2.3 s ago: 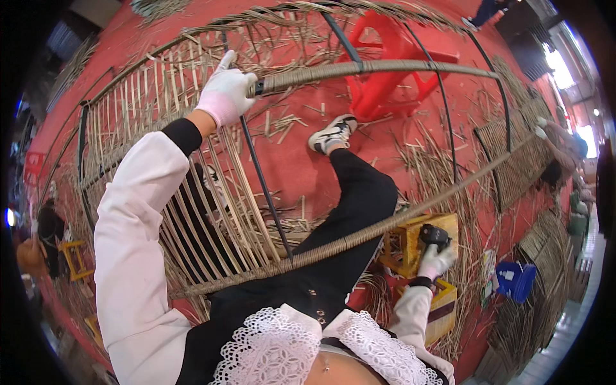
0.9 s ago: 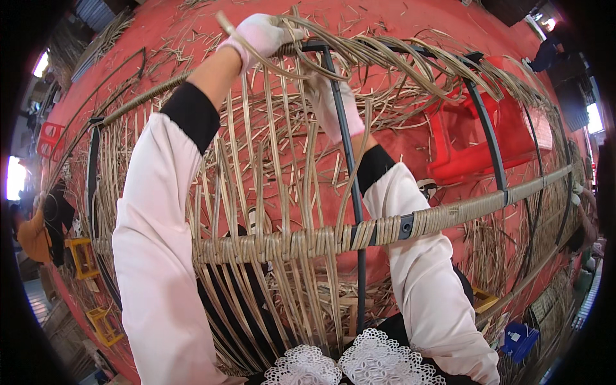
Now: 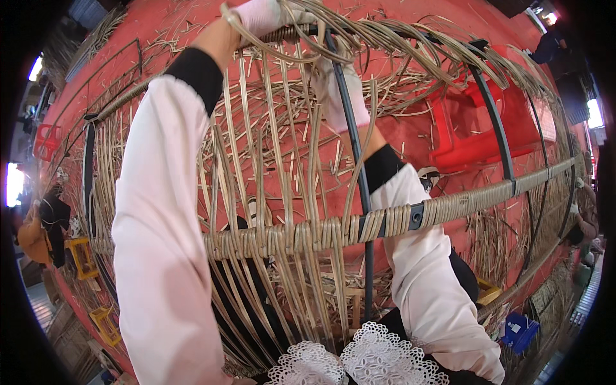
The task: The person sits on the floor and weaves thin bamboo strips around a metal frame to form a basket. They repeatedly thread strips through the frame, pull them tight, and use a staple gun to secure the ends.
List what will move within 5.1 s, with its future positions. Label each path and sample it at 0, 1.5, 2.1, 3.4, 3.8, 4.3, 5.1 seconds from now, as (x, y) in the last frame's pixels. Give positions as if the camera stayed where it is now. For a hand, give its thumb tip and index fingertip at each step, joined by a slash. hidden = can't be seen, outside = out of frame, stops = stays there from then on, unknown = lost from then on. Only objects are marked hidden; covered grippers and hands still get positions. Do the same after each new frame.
partly woven metal basket frame: (371, 223) (377, 225) (363, 194) (351, 225) (349, 196) (345, 187) (352, 202)
thin bamboo strip: (279, 53) (312, 43) (330, 228) (345, 339) (356, 271) (355, 262) (354, 272)
left hand: (299, 21)/(301, 23) (308, 22)/(314, 17) (245, 85)/(247, 59) (360, 367)/(367, 375) (321, 194)/(314, 175) (365, 221)/(352, 195) (358, 209)/(362, 169)
right hand: (327, 58)/(318, 52) (322, 58)/(316, 53) (370, 280)/(369, 275) (371, 353)/(370, 353) (362, 261)/(361, 240) (346, 159)/(344, 147) (369, 232)/(376, 238)

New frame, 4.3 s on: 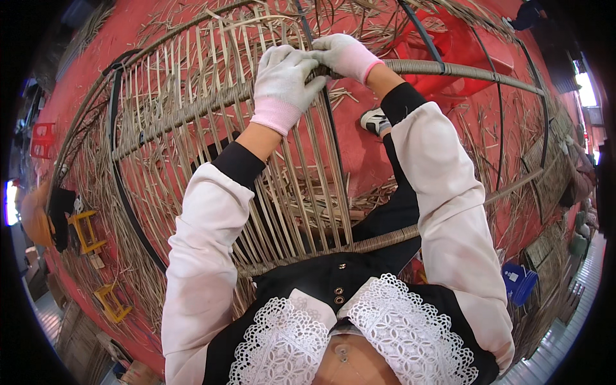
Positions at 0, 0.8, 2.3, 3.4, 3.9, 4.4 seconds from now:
black pneumatic staple gun: (466, 242) (466, 242) (385, 66) (472, 223) (477, 212) hidden
partly woven metal basket frame: (318, 91) (323, 102) (329, 111) (322, 98) (322, 96) (338, 112)
thin bamboo strip: (333, 154) (333, 164) (343, 163) (328, 161) hidden hidden
left hand: (323, 81)/(312, 64) (318, 77)/(320, 58) (328, 54)/(317, 65) (290, 29)/(285, 28) outside outside
right hand: (310, 56)/(310, 54) (328, 91)/(338, 104) (398, 87)/(410, 100) (466, 230)/(477, 227) (449, 175)/(453, 161) (295, 48)/(290, 47)

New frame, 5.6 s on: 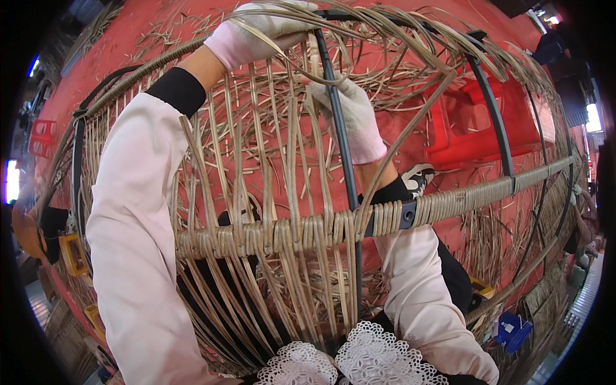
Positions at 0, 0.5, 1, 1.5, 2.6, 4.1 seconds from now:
partly woven metal basket frame: (366, 221) (364, 221) (352, 219) (354, 218) (361, 220) (357, 282)
thin bamboo strip: (289, 60) (315, 28) (297, 63) (298, 53) (371, 99) (362, 310)
left hand: (298, 33)/(321, 22) (304, 11)/(310, 12) (295, 16)/(294, 15) (309, 15)/(305, 14) (307, 12)/(307, 10) (374, 363)/(375, 362)
right hand: (313, 86)/(304, 78) (324, 42)/(315, 39) (359, 98)/(348, 98) (357, 147)/(358, 135) (327, 38)/(323, 43) (374, 330)/(371, 320)

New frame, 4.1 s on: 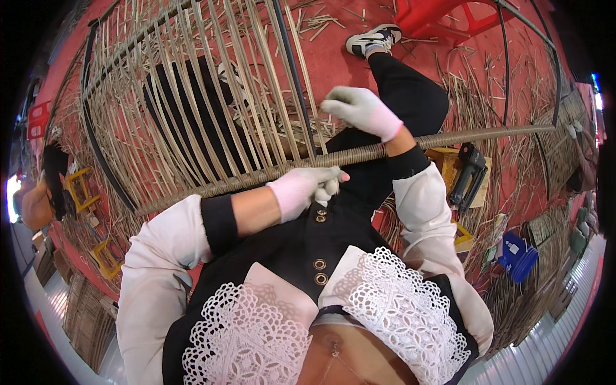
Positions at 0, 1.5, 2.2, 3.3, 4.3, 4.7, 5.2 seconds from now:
black pneumatic staple gun: (468, 177) (468, 177) (468, 177) (502, 185) (485, 58) (476, 171) (472, 175)
partly woven metal basket frame: (294, 43) (284, 5) (284, 2) (289, 11) (300, 9) (287, 6) (284, 10)
thin bamboo strip: (308, 82) (310, 72) (313, 74) (309, 70) (319, 64) (304, 70) hidden
left hand: (339, 169)/(344, 177) outside outside outside outside outside outside
right hand: (327, 108)/(327, 109) outside outside (497, 196)/(497, 192) (494, 82)/(496, 93) (468, 180)/(483, 179) (447, 79)/(450, 65)

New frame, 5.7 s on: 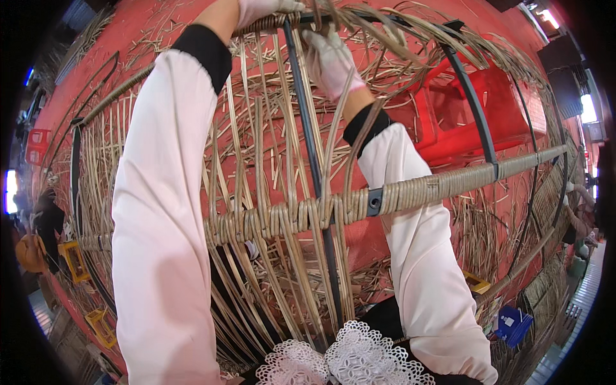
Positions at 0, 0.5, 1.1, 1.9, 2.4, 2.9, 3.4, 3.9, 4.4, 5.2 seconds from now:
partly woven metal basket frame: (337, 209) (342, 217) (345, 217) (347, 216) (344, 217) (343, 270) (348, 295) (357, 325) (329, 196) (342, 203)
thin bamboo strip: (327, 14) (313, 77) (285, 29) (302, 22) (322, 27) (362, 261) (355, 287) (375, 361) (367, 292) (364, 296)
left hand: (295, 9)/(298, 14) (295, 29)/(307, 13) (308, 11)/(304, 12) (306, 33)/(317, 16) (301, 15)/(300, 18) (367, 384)/(375, 370) (367, 346)/(372, 341) (393, 345)/(390, 349) (304, 168)/(303, 149) (357, 201)/(351, 182)
right hand: (304, 41)/(302, 27) (313, 30)/(296, 33) (331, 100)/(326, 91) (318, 33)/(302, 40) (310, 47)/(309, 36) (371, 323)/(371, 320) (362, 333)/(366, 328) (372, 353)/(371, 345) (356, 197)/(358, 173) (336, 160)/(333, 148)

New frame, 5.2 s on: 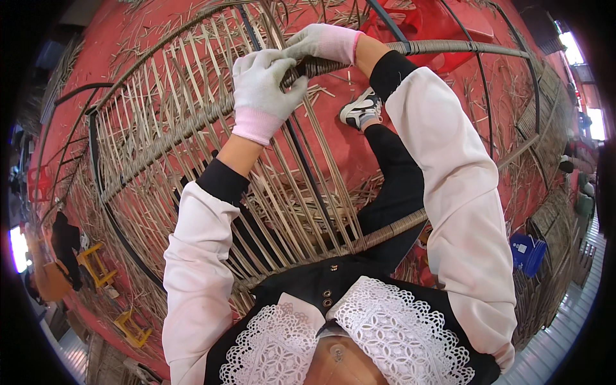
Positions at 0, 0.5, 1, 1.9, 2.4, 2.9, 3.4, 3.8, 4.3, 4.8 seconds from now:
black pneumatic staple gun: (468, 217) (468, 217) (468, 217) (468, 217) (462, 210) (485, 144) (335, 56) (323, 60) (508, 199) (464, 214)
partly woven metal basket frame: (303, 101) (331, 81) (326, 99) (332, 97) (323, 99) (304, 106) (295, 110) (297, 119) (302, 109) (312, 101)
thin bamboo strip: (334, 164) (331, 162) (322, 177) (343, 165) (338, 167) (338, 167) (335, 162) (337, 169) (333, 173) (333, 173)
left hand: (299, 78)/(291, 66) (283, 66)/(277, 64) (280, 68)/(274, 68) (277, 68)/(277, 57) (268, 65)/(264, 63) (291, 59)/(281, 62) (283, 73)/(284, 72) (286, 74)/(282, 74) (270, 39)/(256, 41) (316, 70)/(306, 60)
right hand: (286, 64)/(285, 62) (281, 66)/(285, 63) (293, 112)/(288, 96) (434, 144)/(442, 132) (451, 220)/(460, 216) (485, 166)/(488, 176) (344, 77)/(364, 87) (332, 82)/(359, 86) (511, 210)/(510, 218) (453, 219)/(469, 218)

